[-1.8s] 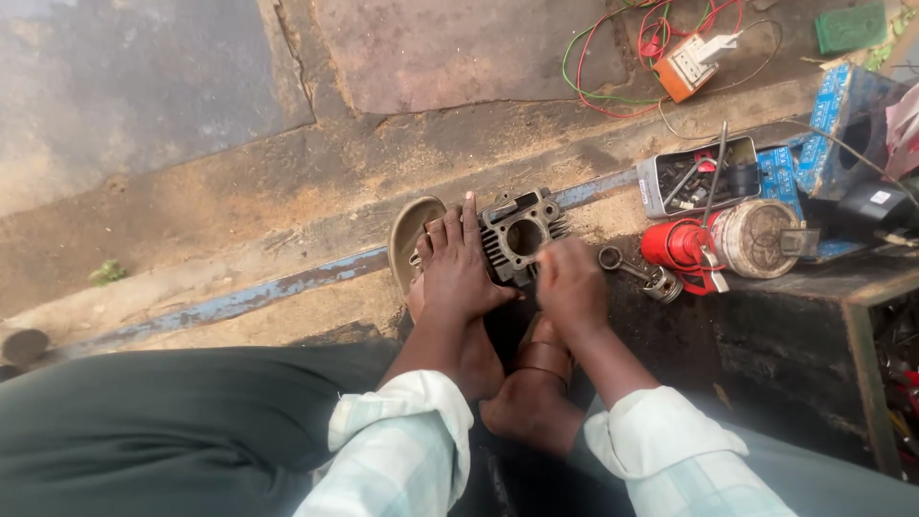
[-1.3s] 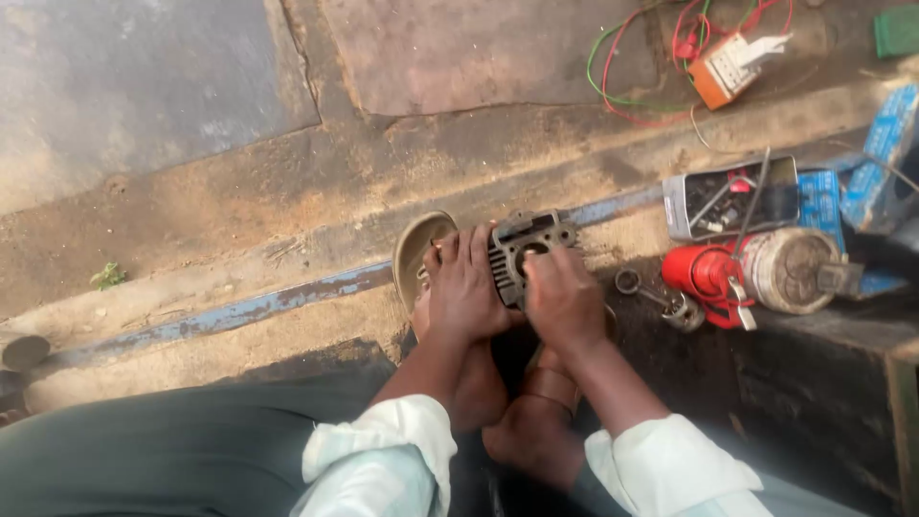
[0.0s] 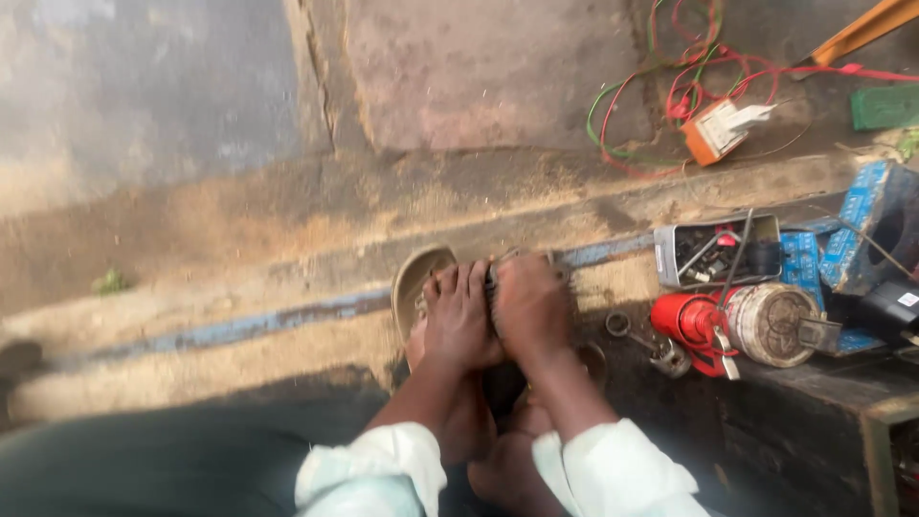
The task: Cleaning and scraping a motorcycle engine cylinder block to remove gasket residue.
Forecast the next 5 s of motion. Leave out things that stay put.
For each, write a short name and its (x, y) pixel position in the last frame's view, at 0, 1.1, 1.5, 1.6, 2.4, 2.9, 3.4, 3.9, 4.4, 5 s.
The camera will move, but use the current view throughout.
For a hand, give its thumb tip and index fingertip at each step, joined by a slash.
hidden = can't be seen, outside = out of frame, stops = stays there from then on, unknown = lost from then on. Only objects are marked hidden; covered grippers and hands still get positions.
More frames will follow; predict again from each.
right hand: (528, 265)/(528, 271) (527, 297)/(528, 297) (539, 294)/(537, 299) (532, 300)/(531, 303) (537, 291)/(540, 293) (538, 288)/(539, 293) (528, 300)/(529, 308) (525, 289)/(529, 291) (530, 289)/(527, 293) (533, 283)/(534, 281)

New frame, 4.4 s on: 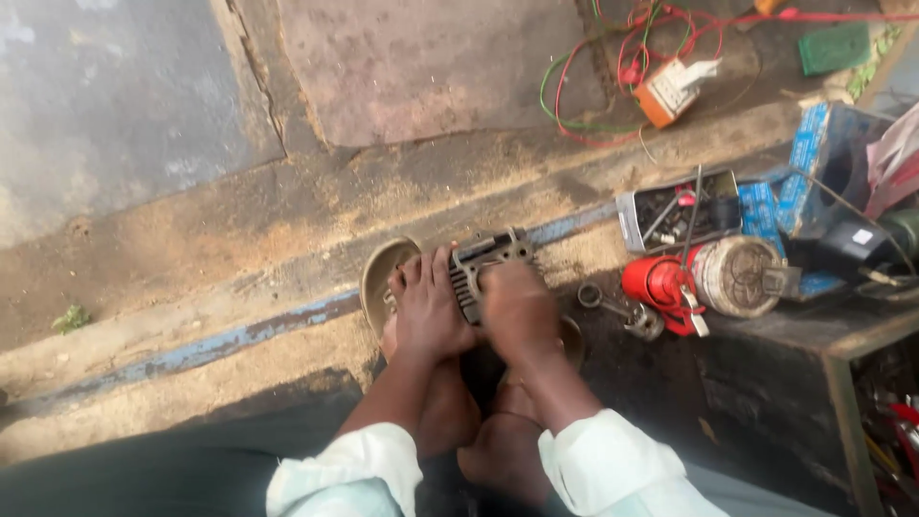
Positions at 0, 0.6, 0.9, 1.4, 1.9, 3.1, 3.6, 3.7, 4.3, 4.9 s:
yellow utility knife: hidden hidden hidden hidden hidden hidden hidden hidden (521, 371) (519, 332)
right hand: (494, 281)/(492, 284) (497, 275)/(498, 272) (505, 277)/(504, 280) (514, 310)/(513, 312) (504, 318)/(510, 314) (525, 320)/(525, 307) (521, 282)/(521, 271) (520, 280)/(521, 273) (498, 272)/(500, 270) (506, 277)/(511, 258)

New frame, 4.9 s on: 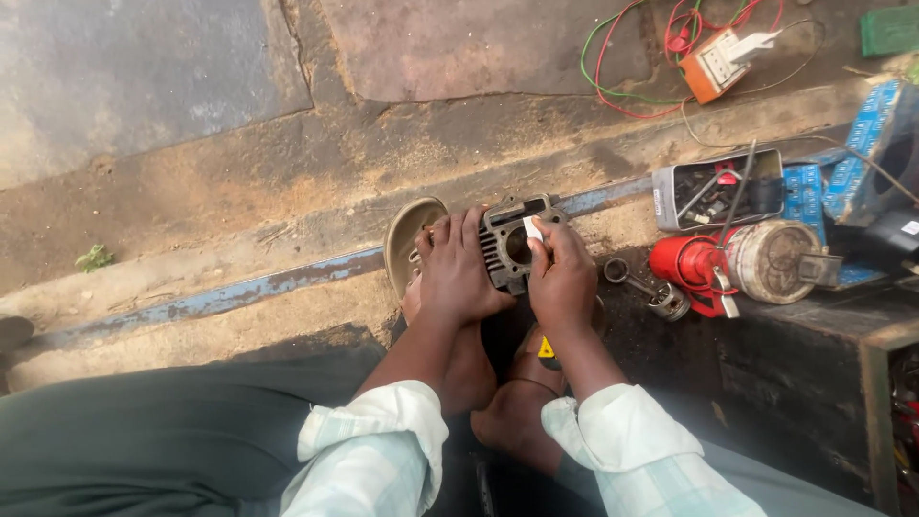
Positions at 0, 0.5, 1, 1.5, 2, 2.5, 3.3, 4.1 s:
yellow utility knife: (543, 299) (536, 314) (607, 269) (581, 290) (594, 247) (679, 234) (661, 258) (656, 251)
right hand: (534, 242)/(540, 223) (525, 247)/(528, 228) (603, 214)/(612, 181) (569, 240)/(571, 221) (569, 231)/(569, 206) (572, 227)/(558, 210) (560, 227)/(553, 212) (557, 227)/(542, 210)

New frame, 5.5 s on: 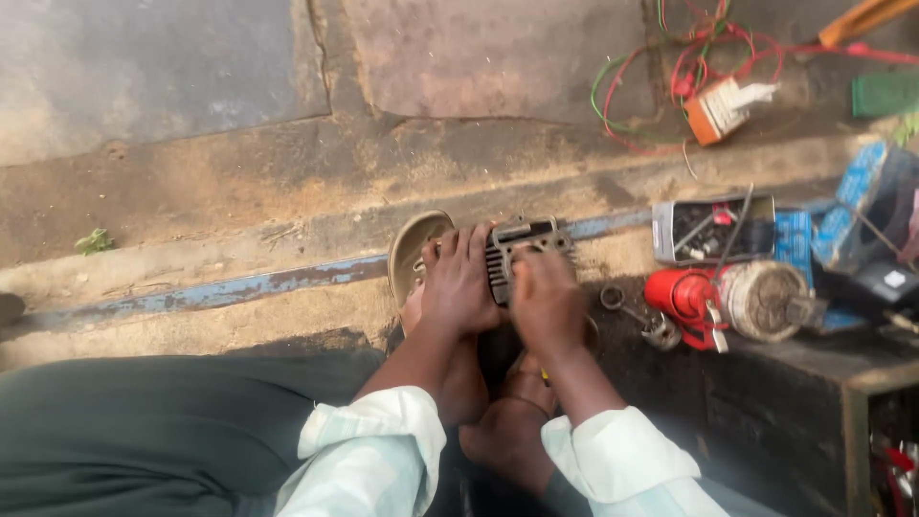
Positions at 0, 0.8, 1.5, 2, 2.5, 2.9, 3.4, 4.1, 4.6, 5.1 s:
yellow utility knife: (544, 373) (549, 368) (549, 338) (544, 337) (538, 336) (535, 319) (557, 352) hidden hidden hidden
right hand: (530, 266)/(529, 253) (534, 266)/(531, 250) (537, 237)/(539, 227) (523, 241)/(522, 238) (527, 236)/(532, 234) (538, 239)/(538, 227) (535, 251)/(537, 250) (543, 264)/(541, 263) (539, 270)/(536, 267) (538, 293)/(542, 294)

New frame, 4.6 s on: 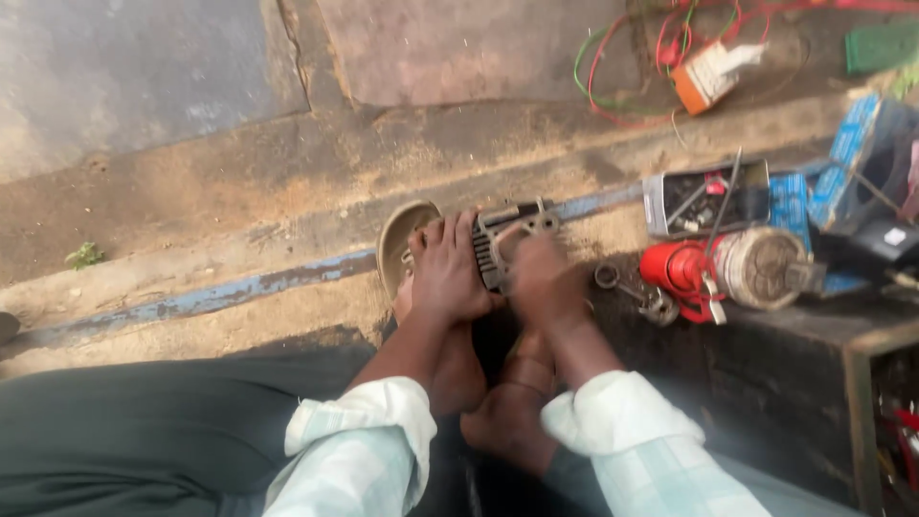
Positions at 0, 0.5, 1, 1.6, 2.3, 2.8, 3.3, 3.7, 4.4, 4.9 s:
yellow utility knife: hidden hidden hidden hidden hidden (572, 326) (651, 298) (631, 269) (640, 277) (640, 273)
right hand: (531, 251)/(528, 248) (530, 274)/(534, 275) (527, 265)/(526, 260) (521, 235)/(518, 228) (505, 240)/(502, 231) (554, 220)/(556, 212) (569, 226)/(565, 212) (561, 228)/(566, 211) stops

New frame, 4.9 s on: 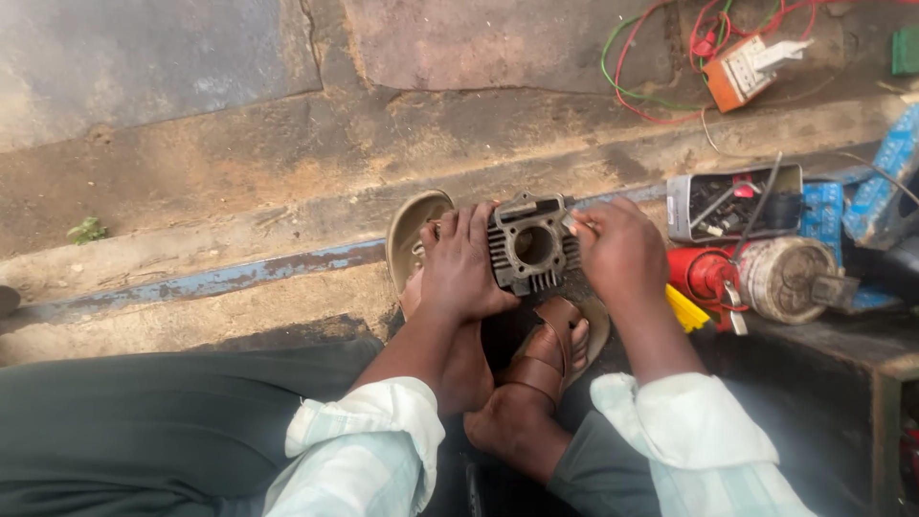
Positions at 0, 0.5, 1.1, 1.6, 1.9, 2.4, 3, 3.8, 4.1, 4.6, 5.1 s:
yellow utility knife: (661, 289) (691, 291) (681, 291) (713, 282) (715, 279) (680, 278) (683, 293) (677, 298) (684, 301) (698, 246) (691, 266)
right hand: (579, 234)/(581, 221) (594, 229)/(597, 218) (597, 277)/(589, 269) (629, 270)/(613, 266) (625, 267)/(613, 261) (614, 267)/(601, 260) (614, 283)/(599, 267) (604, 275)/(602, 269) (602, 270)/(603, 268) (613, 265)/(600, 262) (609, 257)/(603, 255)

